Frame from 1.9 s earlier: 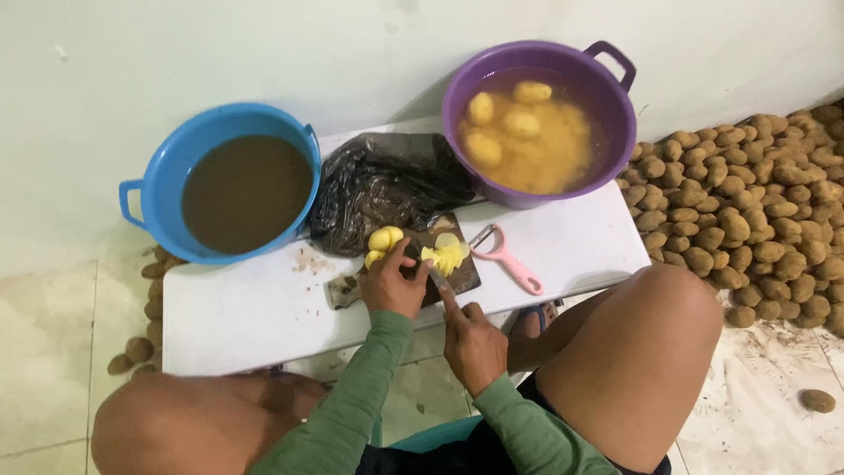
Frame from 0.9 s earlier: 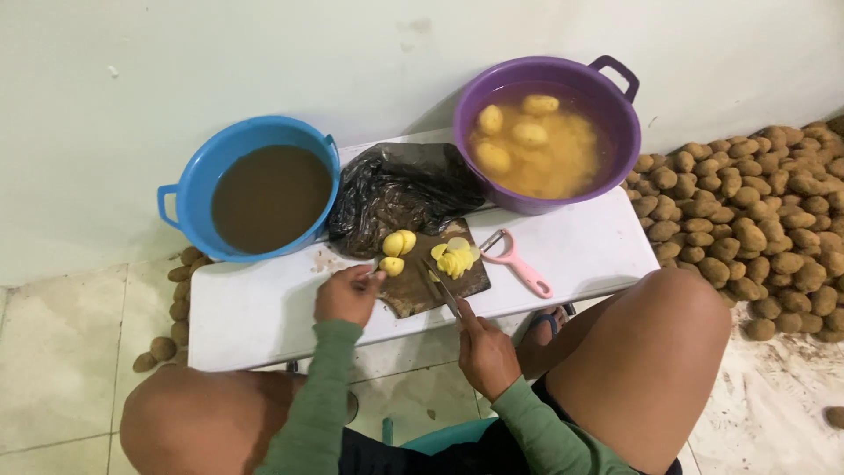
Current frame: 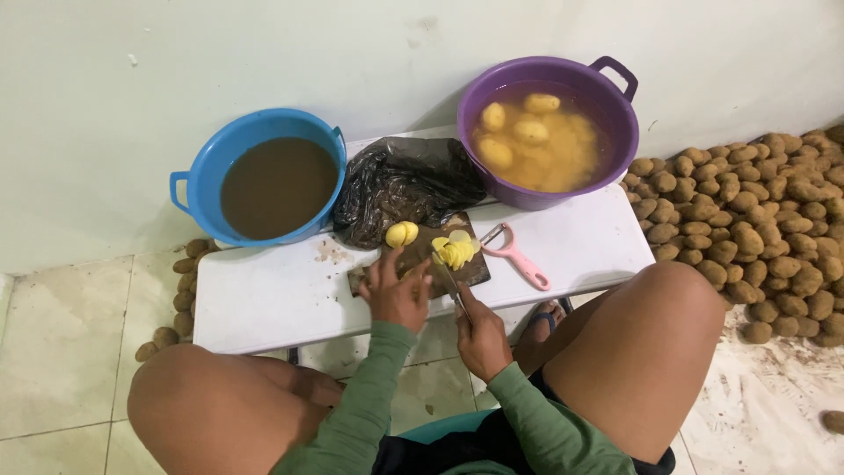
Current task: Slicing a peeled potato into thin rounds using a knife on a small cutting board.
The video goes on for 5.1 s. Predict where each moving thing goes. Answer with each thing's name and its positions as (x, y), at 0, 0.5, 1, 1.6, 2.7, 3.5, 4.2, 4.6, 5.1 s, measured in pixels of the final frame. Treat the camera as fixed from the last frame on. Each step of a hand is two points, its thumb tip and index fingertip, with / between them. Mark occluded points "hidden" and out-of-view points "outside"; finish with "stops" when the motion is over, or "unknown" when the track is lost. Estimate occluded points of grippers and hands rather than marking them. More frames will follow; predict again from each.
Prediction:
small kitchen knife: (450, 284) (460, 274) (444, 286) (424, 281) stops
peeled potato half: (418, 274) (434, 251) (410, 281) (408, 269) stops
left hand: (426, 273)/(429, 264) (438, 281)/(442, 247) (402, 294)/(400, 268) (411, 280)/(404, 262) (407, 270)/(409, 257) (404, 273)/(401, 256) (410, 269)/(406, 255) (405, 274)/(414, 242) (408, 273)/(414, 245)
right hand: (463, 313)/(460, 282) (469, 311)/(471, 283) (459, 319)/(456, 291) (443, 323)/(434, 286) (436, 323)/(430, 283) (444, 323)/(436, 286) (440, 321)/(433, 283) stops

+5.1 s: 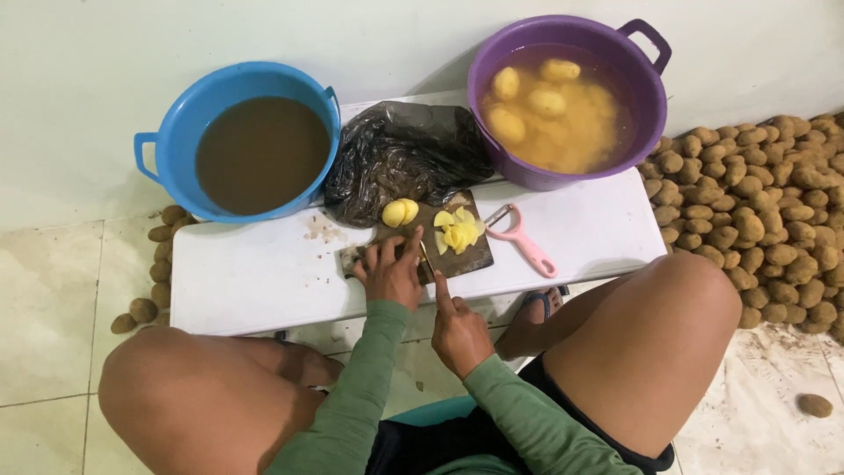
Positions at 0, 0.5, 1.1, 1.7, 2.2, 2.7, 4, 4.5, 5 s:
small kitchen knife: (431, 267) (433, 267) (452, 267) (441, 261) stops
right hand: (442, 312)/(437, 271) (448, 316)/(442, 275) (469, 311)/(463, 273) (458, 312)/(448, 269) (454, 310)/(444, 269) (452, 311)/(442, 267) (451, 309)/(440, 267) (447, 310)/(437, 268) (455, 308)/(445, 266)

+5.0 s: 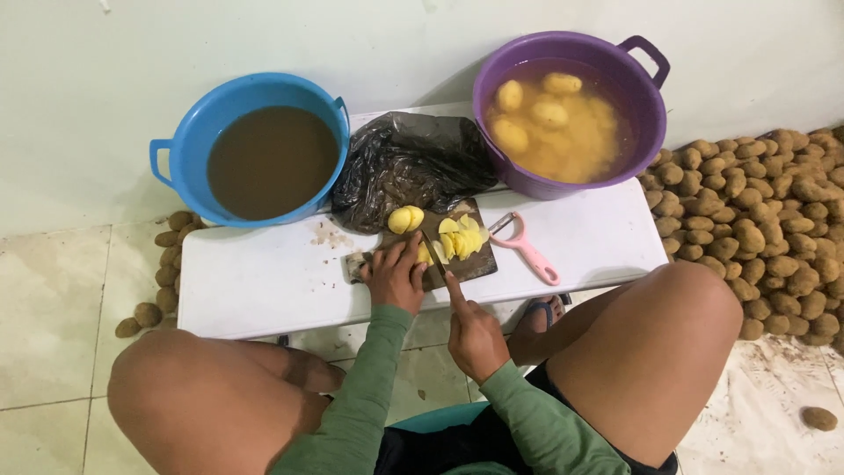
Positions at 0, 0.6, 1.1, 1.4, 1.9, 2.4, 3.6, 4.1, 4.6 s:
left hand: (424, 261)/(418, 234) (422, 257)/(421, 228) (425, 262)/(422, 233) (424, 262)/(419, 235) (419, 261)/(416, 228) (418, 264)/(421, 228) (416, 275)/(436, 244) (419, 266)/(411, 230) (420, 265)/(413, 231)

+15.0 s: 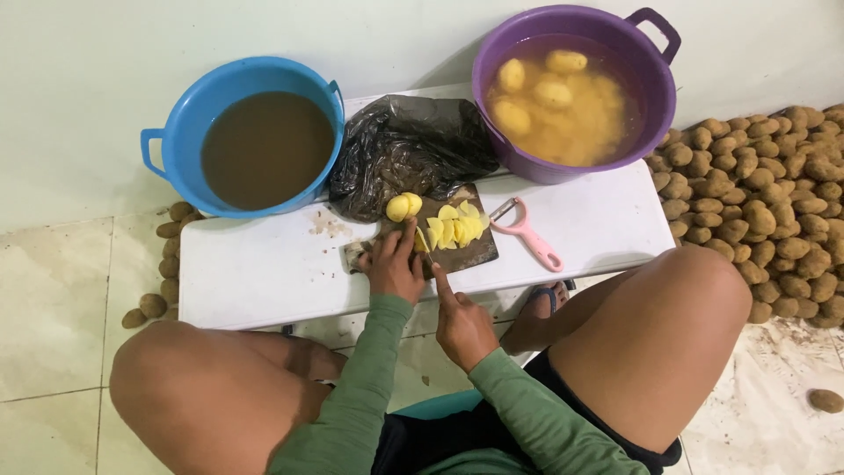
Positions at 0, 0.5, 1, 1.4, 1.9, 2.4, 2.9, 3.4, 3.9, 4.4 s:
left hand: (417, 257)/(413, 220) (420, 256)/(414, 225) (427, 253)/(418, 226) (425, 252)/(421, 234) (425, 252)/(418, 233) (424, 251)/(419, 237) (420, 250)/(421, 236) (419, 250)/(422, 237) (426, 261)/(412, 226) (436, 269)/(411, 222)

